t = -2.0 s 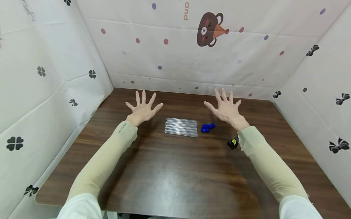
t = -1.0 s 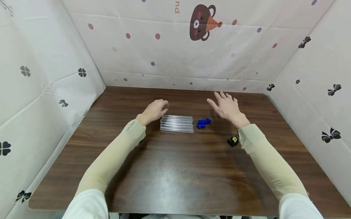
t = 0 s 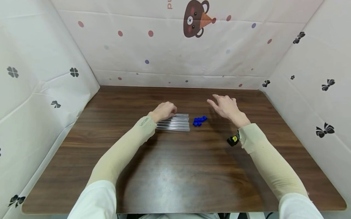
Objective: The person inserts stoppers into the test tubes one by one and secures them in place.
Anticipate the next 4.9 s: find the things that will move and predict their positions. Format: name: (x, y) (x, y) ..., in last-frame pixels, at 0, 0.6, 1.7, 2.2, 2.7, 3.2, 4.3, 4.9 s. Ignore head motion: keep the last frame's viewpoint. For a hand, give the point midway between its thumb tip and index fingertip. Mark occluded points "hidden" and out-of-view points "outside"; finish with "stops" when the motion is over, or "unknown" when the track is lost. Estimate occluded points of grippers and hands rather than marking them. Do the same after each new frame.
clear test tube: (176, 115) (176, 112) (161, 102) stops
blue stopper: hidden hidden hidden hidden hidden hidden (197, 112) (199, 101)
left hand: (175, 116) (175, 113) (161, 102) (158, 104) (159, 101) (159, 103) stops
right hand: (212, 97) (211, 101) (201, 111) (200, 114) (198, 117) (198, 123) (199, 113) (201, 102)

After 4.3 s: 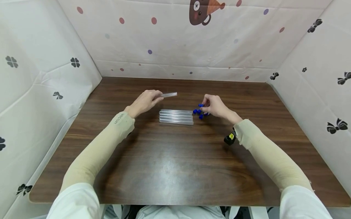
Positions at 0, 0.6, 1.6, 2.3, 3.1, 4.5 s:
clear test tube: (165, 96) (165, 95) (169, 96) (171, 96) (173, 97) (174, 98)
blue stopper: (201, 106) (204, 94) (200, 94) (195, 94) (193, 95) (190, 96)
left hand: (163, 98) (165, 97) (169, 98) (170, 98) (172, 99) (174, 100)
right hand: (203, 107) (206, 96) (201, 95) (197, 96) (194, 97) (191, 98)

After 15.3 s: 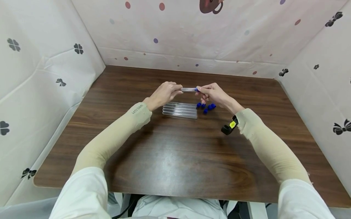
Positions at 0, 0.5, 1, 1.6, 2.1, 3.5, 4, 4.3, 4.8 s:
clear test tube: (184, 89) (182, 89) (182, 88) (182, 88) (182, 88) (156, 80) (136, 82) (134, 84) (134, 86)
blue stopper: (196, 90) (196, 89) (195, 88) (195, 88) (195, 89) (168, 76) (138, 76) (135, 79) (136, 79)
left hand: (183, 92) (182, 92) (182, 91) (182, 90) (182, 90) (155, 81) (136, 84) (133, 86) (133, 86)

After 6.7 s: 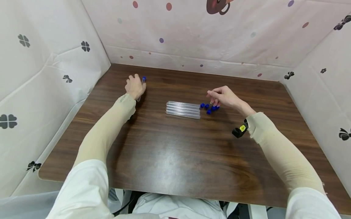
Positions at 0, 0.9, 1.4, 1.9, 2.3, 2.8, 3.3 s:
clear test tube: (184, 103) (184, 103) (184, 103) (184, 103) (184, 103) (183, 100) (181, 94)
left hand: (141, 79) (182, 99) (182, 103) (180, 102) (183, 102) (180, 101) (178, 95)
right hand: (210, 94) (210, 99) (211, 99) (210, 100) (211, 99) (212, 100) (211, 106)

